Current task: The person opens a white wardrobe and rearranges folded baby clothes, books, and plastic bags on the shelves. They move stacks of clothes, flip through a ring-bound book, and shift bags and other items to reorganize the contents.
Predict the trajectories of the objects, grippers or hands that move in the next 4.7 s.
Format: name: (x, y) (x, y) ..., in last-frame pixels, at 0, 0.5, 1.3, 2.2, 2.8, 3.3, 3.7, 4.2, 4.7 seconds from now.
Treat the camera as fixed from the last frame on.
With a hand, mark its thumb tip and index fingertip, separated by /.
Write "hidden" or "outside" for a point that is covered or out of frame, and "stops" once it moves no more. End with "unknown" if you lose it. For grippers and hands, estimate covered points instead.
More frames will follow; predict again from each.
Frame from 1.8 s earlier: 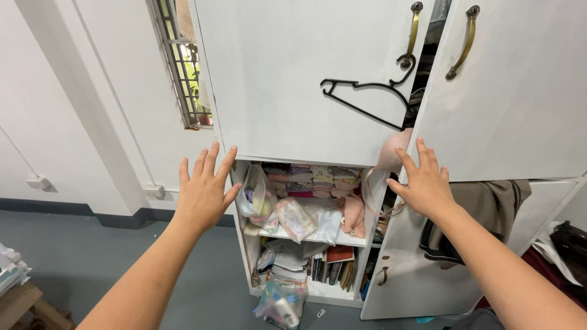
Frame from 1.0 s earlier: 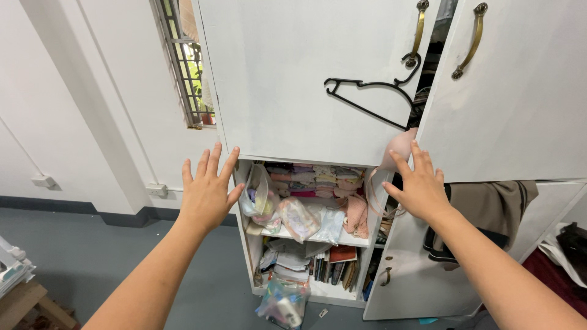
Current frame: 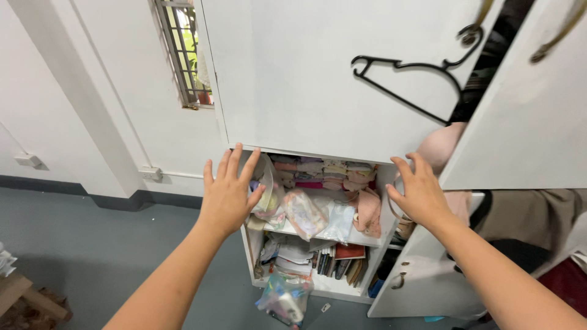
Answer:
olive green baby garment: hidden hidden (322, 171) (322, 171) (324, 171) (330, 167) (327, 170) (330, 170) (334, 164)
left hand: (262, 188)/(256, 150) (295, 187)/(292, 164) (304, 192)/(303, 176) (310, 167)/(309, 153) (323, 162)/(319, 158) (330, 162)/(335, 155) (336, 164)/(336, 158) (331, 165)/(330, 159) (332, 161)/(331, 155)
right hand: (389, 187)/(395, 159) (343, 185)/(344, 170) (340, 201)/(344, 186) (327, 164)/(327, 151) (339, 164)/(335, 155) (344, 156)/(343, 148) (340, 157)/(338, 152) (338, 161)/(343, 149) (345, 155)/(347, 145)

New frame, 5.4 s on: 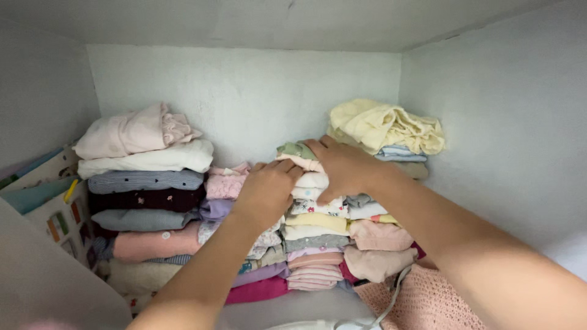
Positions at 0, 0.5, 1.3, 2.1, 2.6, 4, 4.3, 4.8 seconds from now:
folded white and peach baby clothes: (307, 176) (311, 176) (285, 184) stops
pink ruffled baby garment: (227, 182) (227, 182) (227, 182) (207, 187) (195, 179) (183, 205) (177, 211) (195, 214)
left hand: (290, 195)/(300, 175) (287, 201)/(301, 175) (211, 181)/(214, 172) (215, 255)/(224, 206) (234, 252)/(228, 239) (211, 242)/(214, 227) (204, 234)/(214, 229) (238, 240)/(227, 202)
right hand: (327, 204)/(304, 142) (336, 191)/(314, 146) (287, 178)/(282, 150) (249, 259)/(232, 182) (233, 239)/(232, 178) (234, 221)/(223, 197) (236, 225)/(230, 218) (278, 234)/(258, 213)

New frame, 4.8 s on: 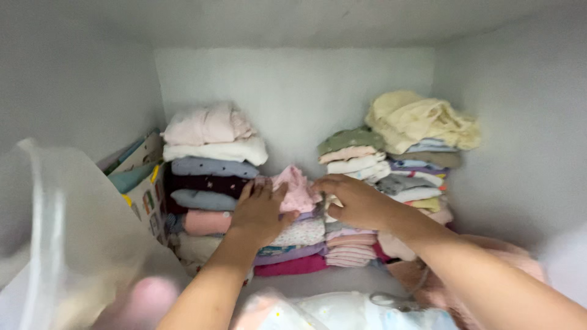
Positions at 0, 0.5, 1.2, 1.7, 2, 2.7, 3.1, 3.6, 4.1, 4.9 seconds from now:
daisy-print plastic pouch: (271, 314) outside outside outside outside (387, 283) (474, 187) (572, 99) outside (287, 285)
clear zip bag of colorful baby items: (78, 257) (78, 257) (78, 257) (78, 257) (78, 257) (155, 303) (225, 282) (436, 267) stops
ring-bound flag book with picture sheets: (142, 188) (142, 188) (142, 188) (142, 188) (142, 188) (142, 188) (142, 188) (142, 188) (121, 271) (149, 231)
left hand: (295, 214)/(284, 182) outside outside (238, 267)/(270, 264) (242, 269)/(271, 285) outside (229, 204)/(215, 181) (313, 246)/(292, 223) (71, 238)/(84, 225) (133, 215)/(116, 183)
right hand: (332, 209)/(314, 192) (409, 310)/(381, 254) (406, 258)/(391, 252) (450, 244)/(435, 211) outside/(364, 281) (416, 307)/(418, 281) (503, 217)/(516, 214) outside (285, 277)/(256, 259) (157, 256)/(176, 202)

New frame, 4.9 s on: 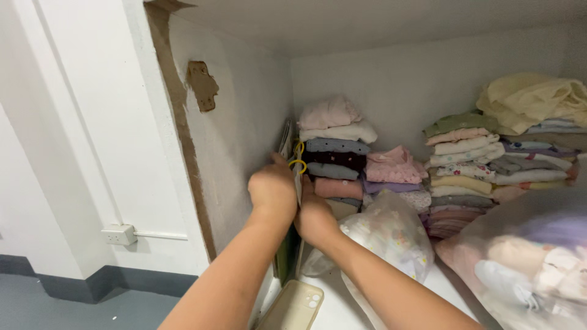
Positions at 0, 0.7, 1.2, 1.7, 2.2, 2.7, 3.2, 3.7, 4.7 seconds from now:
ring-bound flag book with picture sheets: (293, 188) (306, 205) (307, 204) (316, 202) (316, 206) (287, 192) (274, 153) (274, 153) (281, 204)
small green book with booklets: hidden hidden hidden hidden (293, 143) (262, 165) (272, 211) (313, 265) (248, 208)
left hand: (281, 178)/(271, 156) (293, 158)/(289, 148) (287, 182)/(285, 172) (300, 178)/(299, 176) (301, 162)/(294, 150) (242, 151)/(233, 126) (219, 197)/(218, 155) (303, 270)/(257, 232) (242, 208)/(231, 193)
right hand: (296, 205)/(306, 171) (311, 209)/(316, 180) (311, 216)/(308, 200) (320, 217)/(317, 212) (317, 217)/(316, 200) (279, 233)/(299, 189) (317, 195)/(285, 228) (340, 289)/(340, 258) (278, 234)/(303, 205)

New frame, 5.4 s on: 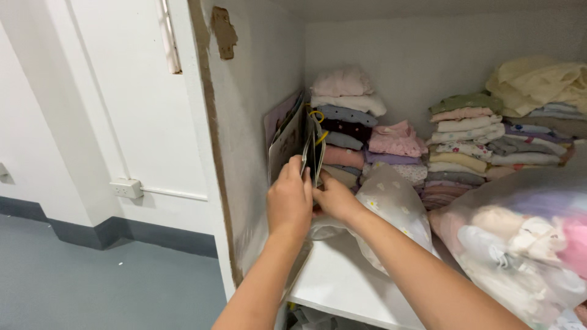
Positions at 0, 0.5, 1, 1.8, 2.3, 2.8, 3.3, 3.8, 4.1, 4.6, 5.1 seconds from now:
ring-bound flag book with picture sheets: (310, 151) (311, 155) (302, 158) (314, 161) (303, 147) (294, 149) (296, 151) (295, 144) (261, 188) (343, 265) (383, 266)
small green book with booklets: (305, 170) (298, 169) (295, 180) (300, 178) (300, 162) hidden hidden hidden hidden hidden hidden
left hand: (306, 171)/(298, 161) (298, 174)/(275, 141) (297, 195)/(280, 164) (310, 194)/(285, 177) (309, 182)/(295, 174) (313, 188)/(289, 179) (297, 192)/(293, 180) (304, 199)/(298, 187) (269, 217)/(267, 204) (305, 258)/(313, 247) outside/(342, 264)
right hand: (310, 190)/(312, 170) (300, 201)/(307, 174) (302, 209)/(300, 199) (313, 208)/(309, 200) (297, 211)/(299, 191) (282, 216)/(289, 190) (307, 203)/(302, 198) (311, 187)/(295, 194) (303, 199)/(279, 204) (402, 225)/(398, 214) (391, 234)/(392, 223)

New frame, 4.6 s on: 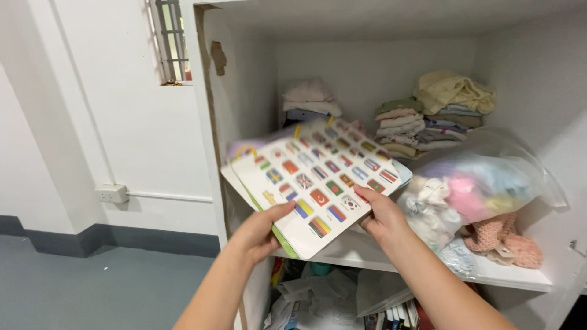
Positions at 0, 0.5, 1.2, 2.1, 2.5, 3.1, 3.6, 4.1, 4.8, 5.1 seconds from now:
ring-bound flag book with picture sheets: (314, 183) (332, 198) (335, 193) (335, 170) (337, 175) (336, 178) (329, 197) (329, 181) (310, 212) (317, 209)
small green book with booklets: hidden hidden (349, 234) (317, 215) (301, 223) (301, 218) (407, 221) (408, 186) (364, 193) (363, 200)
left hand: (291, 205)/(296, 203) (339, 260)/(317, 215) (300, 217)/(303, 204) (291, 195)/(294, 186) (289, 200)/(292, 187) (289, 205)/(293, 190) (308, 244)/(304, 221) (297, 208)/(300, 192) (362, 262)/(351, 236) (289, 190)/(274, 194)
right hand: (359, 188)/(357, 182) (355, 201)/(356, 194) (346, 223)/(344, 221) (344, 209)/(351, 216) (322, 207)/(324, 211) (304, 211)/(301, 218) (422, 213)/(419, 214) (431, 183)/(422, 183) (381, 189)/(371, 190) (375, 198)/(371, 196)

